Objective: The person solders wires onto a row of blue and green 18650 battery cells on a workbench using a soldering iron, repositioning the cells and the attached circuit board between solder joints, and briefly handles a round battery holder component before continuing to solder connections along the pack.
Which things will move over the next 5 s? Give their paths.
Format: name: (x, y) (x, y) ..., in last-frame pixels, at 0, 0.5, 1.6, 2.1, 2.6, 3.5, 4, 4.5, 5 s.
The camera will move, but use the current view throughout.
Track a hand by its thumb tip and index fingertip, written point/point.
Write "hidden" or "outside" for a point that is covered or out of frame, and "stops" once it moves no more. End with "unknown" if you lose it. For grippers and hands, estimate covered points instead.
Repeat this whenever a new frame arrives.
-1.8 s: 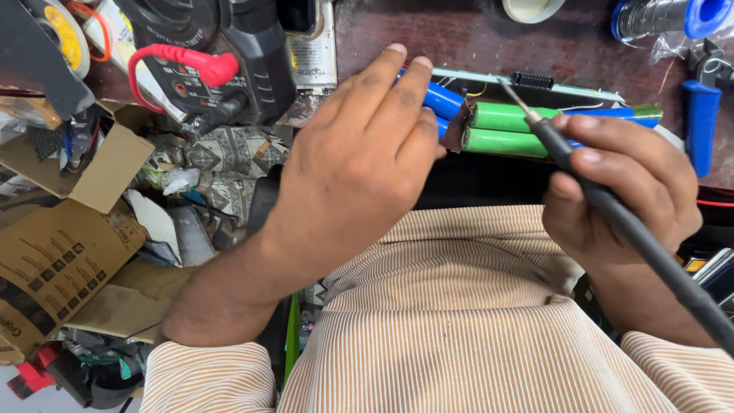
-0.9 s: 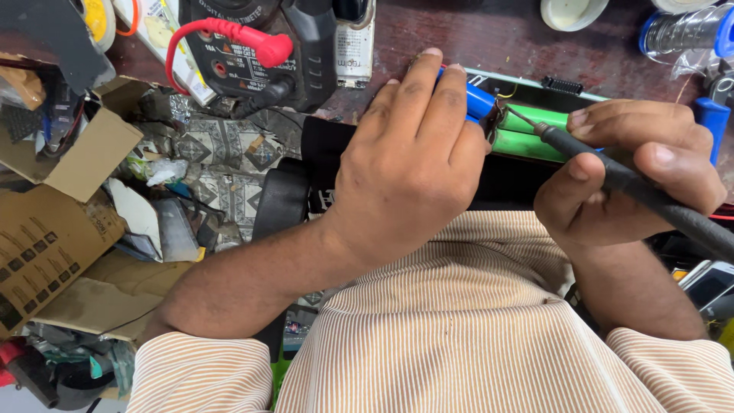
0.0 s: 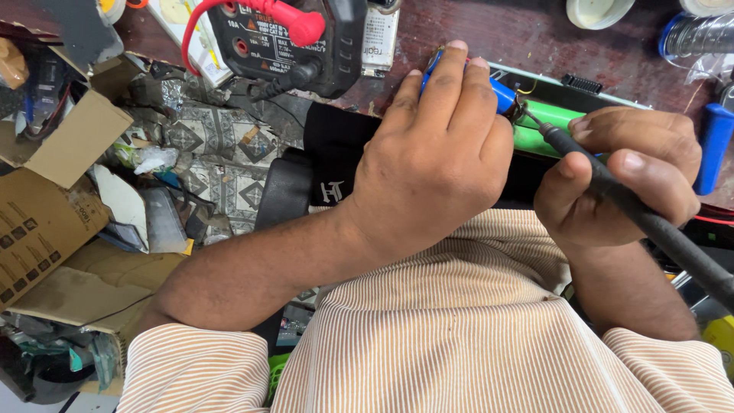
black soldering iron: (628, 202) (626, 183) (621, 165) (621, 155) (620, 156) (625, 163) (636, 148) (698, 136) (656, 235)
left hand: (489, 113)/(473, 109) (485, 114)/(475, 107) (489, 99)/(475, 102) (490, 99)/(473, 97) (488, 97)/(476, 86) (484, 113)/(467, 108) (481, 114)/(466, 109) (479, 119)/(464, 114) (479, 128)/(461, 113)
right hand: (566, 154)/(629, 154) (569, 151)/(638, 139) (575, 165)/(641, 142) (583, 166)/(641, 141) (584, 167)/(641, 139) (589, 162)/(646, 146) (653, 182)/(663, 143) (715, 186)/(679, 136) (660, 208)/(689, 185)

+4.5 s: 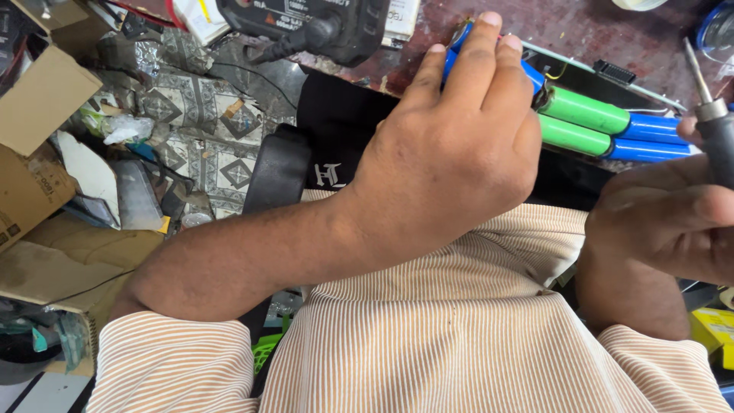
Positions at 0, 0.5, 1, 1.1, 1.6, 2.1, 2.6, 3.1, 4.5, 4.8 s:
black soldering iron: (718, 138) (677, 237) (620, 157) (619, 153) (608, 154) (608, 154) (607, 155) (683, 194) (570, 232) (559, 239)
blue and green battery cell pack: (579, 122) (583, 121) (580, 119) (581, 118) (578, 119) (574, 119) (573, 119) (595, 117) (582, 112) (588, 111)
left hand: (505, 105)/(488, 99) (504, 115)/(486, 98) (518, 126)/(496, 98) (517, 127)/(494, 99) (513, 121)/(494, 102) (511, 117)/(489, 102) (522, 117)/(495, 107) (521, 119)/(491, 105) (489, 106)/(480, 96) (491, 108)/(482, 97)
right hand: (733, 190)/(696, 136) (687, 210)/(714, 188) (540, 135)/(601, 166) (538, 138)/(599, 165) (530, 138)/(586, 164) (534, 137)/(587, 163) (531, 142)/(582, 168) (632, 186)/(680, 170) (516, 195)/(597, 274) (510, 195)/(574, 277)

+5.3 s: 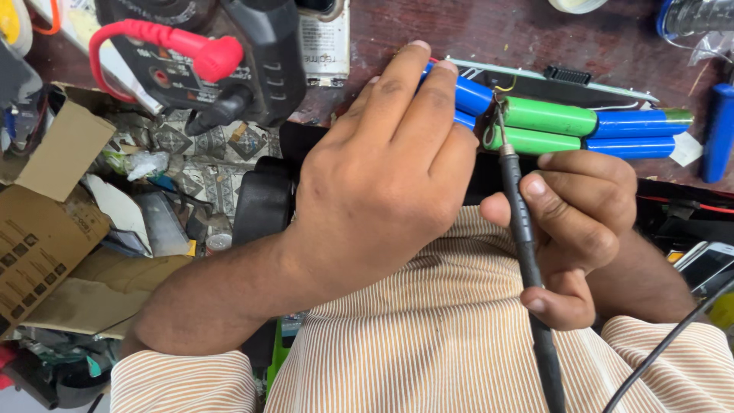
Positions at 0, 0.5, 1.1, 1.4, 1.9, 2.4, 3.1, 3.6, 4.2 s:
black soldering iron: (526, 252) (525, 255) (520, 253) (516, 249) (519, 246) (521, 244) (511, 244) stops
blue and green battery cell pack: (544, 126) (551, 125) (558, 121) (560, 120) (560, 118) (565, 114) (574, 111) stops
left hand: (446, 132)/(434, 124) (491, 145)/(440, 133) (494, 140)/(443, 133) (494, 139)/(444, 136) (493, 136)/(444, 133) (483, 133)/(445, 126) (479, 120)/(523, 63) (497, 83)/(529, 65) (498, 90)/(516, 75)
right hand: (473, 203)/(537, 300) (473, 198)/(526, 295) (473, 182)/(519, 291) (473, 183)/(516, 293) (473, 184)/(522, 291) (472, 181)/(520, 285) (468, 176)/(508, 279) (465, 176)/(503, 277) (467, 178)/(500, 285)

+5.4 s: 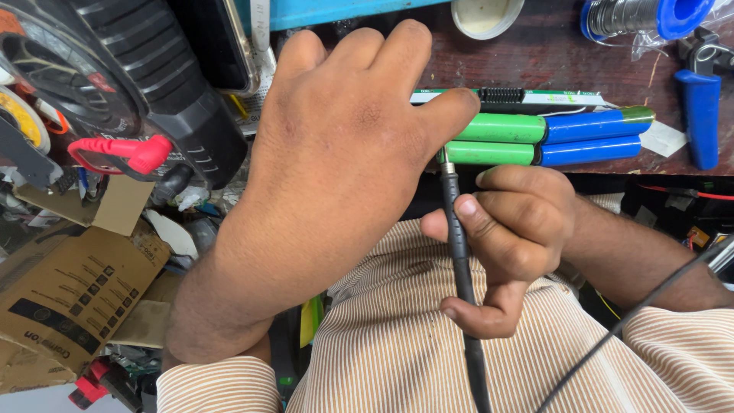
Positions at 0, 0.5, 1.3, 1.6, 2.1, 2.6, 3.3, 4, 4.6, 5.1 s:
black soldering iron: (461, 264) (461, 264) (468, 264) (477, 265) (483, 277) (541, 290) (603, 224) (613, 209) (515, 178) (505, 172)
blue and green battery cell pack: (493, 139) (495, 139) (495, 139) (495, 139) (493, 142) (491, 142) (495, 142) (486, 134) (469, 137) (469, 140)
left hand: (421, 121)/(438, 106) (421, 126)/(446, 102) (419, 122)/(451, 95) (421, 121)/(449, 94) (423, 116)/(444, 102) (413, 99)/(443, 80) (392, 129)/(393, 126) (400, 136)/(393, 140) (390, 147)/(387, 144) (388, 143)/(385, 143)
right hand: (422, 199)/(445, 306) (424, 199)/(446, 309) (428, 196)/(455, 310) (431, 200)/(471, 309) (437, 229)/(487, 326) (504, 279)/(578, 333) (545, 205)/(562, 234) (527, 184)/(560, 211) (455, 159)/(489, 175) (446, 157)/(481, 173)

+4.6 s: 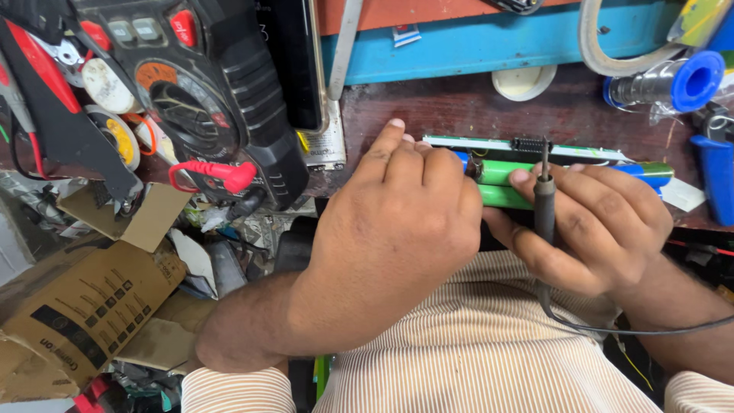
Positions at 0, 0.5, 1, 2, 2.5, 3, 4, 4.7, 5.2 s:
black soldering iron: (545, 224) (536, 218) (538, 218) (535, 224) (535, 225) (530, 226) (563, 227) (616, 259) (581, 274)
left hand: (434, 189)/(432, 187) (433, 186)/(431, 185) (430, 187)/(425, 195) (433, 192)/(431, 195) (431, 189)/(432, 194) (437, 189)/(435, 193) (499, 227)/(449, 157) (495, 217)/(448, 157) (488, 218)/(448, 157)
right hand: (488, 203)/(521, 220) (481, 201)/(514, 217) (481, 202)/(517, 219) (482, 207)/(518, 225) (480, 205)/(521, 228) (482, 209)/(517, 229) (525, 205)/(544, 232) (546, 249)/(581, 201) (513, 251)/(594, 212)

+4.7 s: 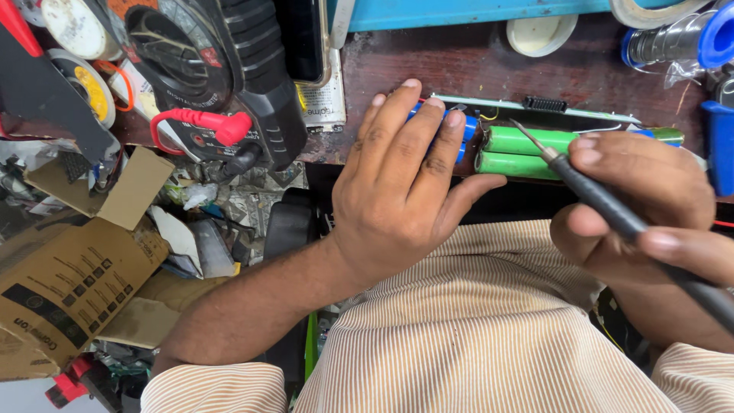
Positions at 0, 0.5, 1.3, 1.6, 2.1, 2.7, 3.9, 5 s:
black soldering iron: (625, 220) (592, 234) (560, 252) (551, 254) (555, 252) stops
left hand: (500, 181)/(455, 115) (493, 182)/(455, 115) (489, 179)/(455, 116) (488, 179)/(453, 116) (488, 177)/(454, 116) stops
right hand: (553, 212)/(592, 162) (519, 214)/(611, 168) (501, 213)/(609, 266) (495, 213)/(600, 265) (497, 216)/(615, 272) (500, 210)/(615, 263) (501, 208)/(627, 263) (501, 210)/(626, 268)

